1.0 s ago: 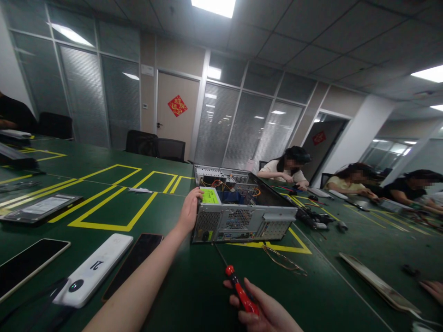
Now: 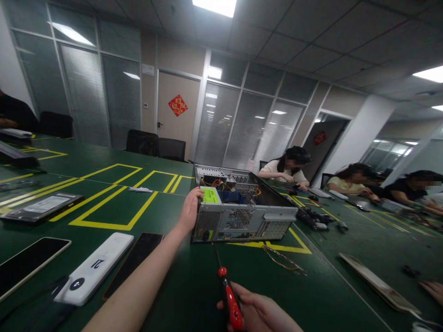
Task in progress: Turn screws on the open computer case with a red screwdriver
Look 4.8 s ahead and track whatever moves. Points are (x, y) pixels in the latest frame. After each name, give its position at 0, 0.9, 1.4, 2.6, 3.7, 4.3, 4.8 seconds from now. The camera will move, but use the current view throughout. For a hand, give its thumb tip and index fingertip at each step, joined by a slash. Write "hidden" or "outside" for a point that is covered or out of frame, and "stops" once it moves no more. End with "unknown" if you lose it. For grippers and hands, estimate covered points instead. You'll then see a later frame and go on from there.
red and black screwdriver: (226, 285) (234, 283) (228, 268) (225, 259) stops
right hand: (238, 293)/(223, 283) (238, 285)/(231, 293) (235, 277)/(222, 280) (232, 264)/(222, 267) (228, 256)/(213, 259) (227, 253)/(218, 266) (228, 252)/(224, 269)

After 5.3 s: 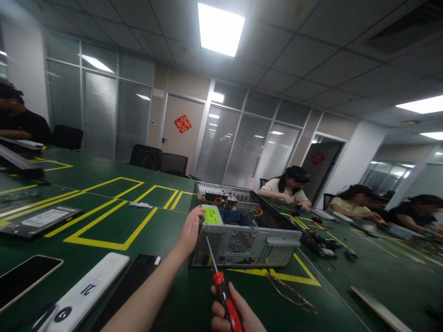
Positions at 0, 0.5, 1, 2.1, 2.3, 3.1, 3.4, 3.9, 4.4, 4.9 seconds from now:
red and black screwdriver: (222, 289) (221, 291) (222, 290) (222, 287) (224, 287) (226, 292) (236, 319) (235, 318) (234, 319) (230, 319)
right hand: (228, 281)/(213, 292) (225, 282)/(209, 290) (223, 279)/(210, 293) (227, 281)/(211, 289) (231, 276)/(221, 292) (228, 283)/(219, 291) (236, 306)/(228, 317) (236, 305)/(227, 314) (236, 306)/(227, 314) (232, 306)/(224, 316)

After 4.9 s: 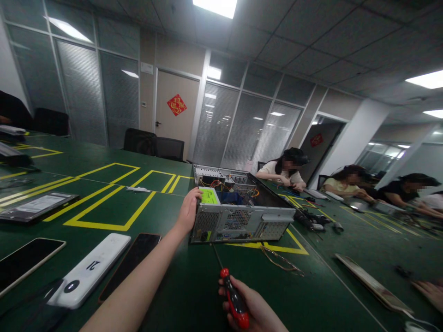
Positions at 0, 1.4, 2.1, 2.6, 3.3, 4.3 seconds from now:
right hand: (229, 273)/(222, 281) (235, 277)/(222, 280) (237, 275)/(228, 279) (233, 277)/(222, 283) (234, 277)/(224, 282) (238, 274)/(229, 280)

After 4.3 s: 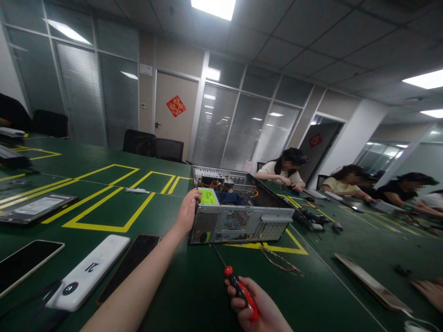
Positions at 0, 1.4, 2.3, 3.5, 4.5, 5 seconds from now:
red and black screwdriver: (233, 280) (238, 258) (238, 256) (251, 247) (240, 265) (215, 273)
right hand: (238, 276)/(229, 282) (253, 273)/(236, 255) (251, 252)/(230, 254) (256, 261)/(261, 246) (251, 291)/(242, 269) (227, 293)/(214, 276)

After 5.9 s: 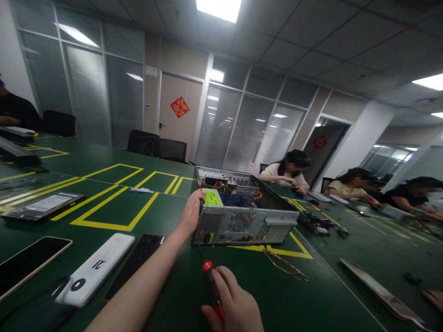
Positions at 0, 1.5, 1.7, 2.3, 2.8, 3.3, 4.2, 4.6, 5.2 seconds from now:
red and black screwdriver: (210, 276) (209, 277) (211, 278) (215, 278) (247, 257) (247, 257) (246, 253) (250, 259) (244, 260)
right hand: (211, 296)/(209, 271) (214, 299)/(207, 273) (214, 299)/(210, 272) (228, 300)/(216, 283) (250, 279)/(248, 264) (252, 279)/(249, 264) (252, 274)/(252, 256) (256, 265)/(253, 269) (248, 257)/(240, 270)

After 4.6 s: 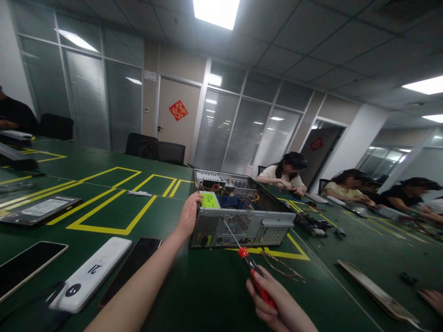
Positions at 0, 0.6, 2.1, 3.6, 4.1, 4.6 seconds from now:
red and black screwdriver: (248, 261) (241, 263) (242, 261) (236, 272) (213, 287) (211, 289)
right hand: (253, 267)/(250, 272) (245, 260)/(238, 273) (248, 255)/(240, 264) (240, 266)/(234, 279) (216, 279)/(208, 297) (212, 277)/(205, 296)

